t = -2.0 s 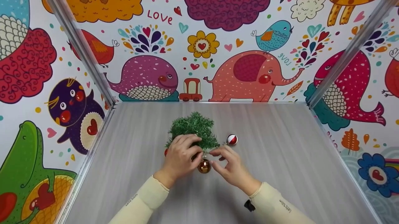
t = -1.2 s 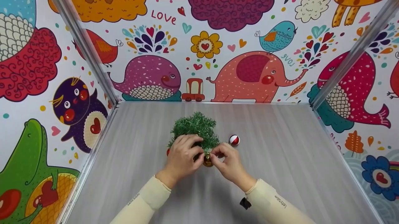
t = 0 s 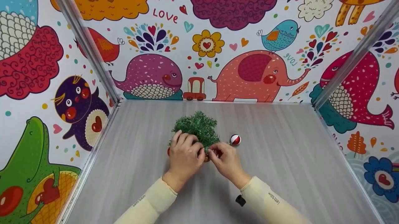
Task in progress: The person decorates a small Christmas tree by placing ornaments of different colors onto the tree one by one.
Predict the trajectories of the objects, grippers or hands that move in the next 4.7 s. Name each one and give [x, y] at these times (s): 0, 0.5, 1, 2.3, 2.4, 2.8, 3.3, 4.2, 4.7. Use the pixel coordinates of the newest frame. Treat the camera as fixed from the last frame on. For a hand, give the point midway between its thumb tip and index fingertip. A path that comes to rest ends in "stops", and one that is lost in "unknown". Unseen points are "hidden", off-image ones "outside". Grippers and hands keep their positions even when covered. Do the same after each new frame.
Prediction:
left hand: [201, 151] [201, 152] [201, 151] [199, 145] [199, 145] [201, 145] [201, 145] [197, 147] [193, 148]
right hand: [209, 154] [209, 156] [212, 157] [238, 159] [239, 159] [238, 158] [232, 156] stops

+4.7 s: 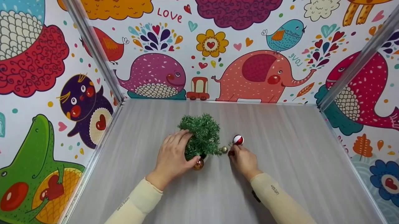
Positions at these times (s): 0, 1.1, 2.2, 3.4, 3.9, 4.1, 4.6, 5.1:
dark red ball ornament: [231, 153] [231, 153] [232, 153] [232, 151] [224, 156] [221, 156] [216, 159] [213, 159]
left hand: [195, 148] [190, 147] stops
right hand: [231, 157] [232, 156] [231, 156] [232, 155] [225, 159] [221, 160] [216, 162] [214, 162]

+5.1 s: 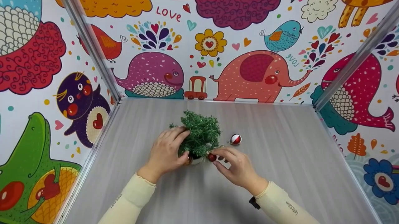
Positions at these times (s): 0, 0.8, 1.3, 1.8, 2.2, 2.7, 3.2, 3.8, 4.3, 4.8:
dark red ball ornament: [212, 157] [209, 159] [209, 159] [207, 164] [207, 163] [206, 164] [205, 164] [205, 161] stops
left hand: [188, 144] [198, 157] [198, 155] [198, 156] [202, 156] [202, 156] [205, 157] [203, 154] stops

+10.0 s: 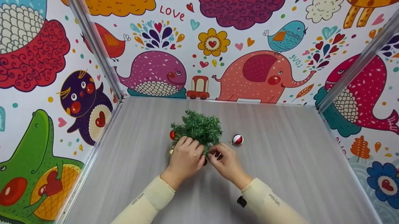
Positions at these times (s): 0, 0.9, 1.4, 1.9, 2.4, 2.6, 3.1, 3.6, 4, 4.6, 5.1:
left hand: [202, 154] [198, 148] [198, 148] [198, 148] [198, 147] [198, 147] [194, 147] [191, 146] [188, 146] stops
right hand: [209, 157] [220, 156] [235, 154] [230, 152] [224, 153] stops

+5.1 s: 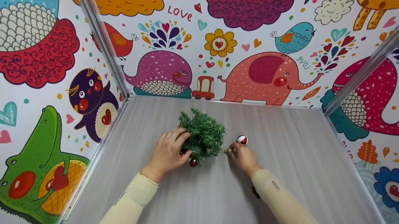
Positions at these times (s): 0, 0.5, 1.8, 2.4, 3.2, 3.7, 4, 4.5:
small gold ball ornament: [229, 150] [235, 150] [212, 158] [210, 158] [204, 170] stops
left hand: [190, 145] [191, 145] [193, 151] [200, 158] [202, 165] [203, 166] [201, 168] [197, 172]
right hand: [230, 153] [236, 154] [212, 161] [211, 162] [210, 168] [206, 170] stops

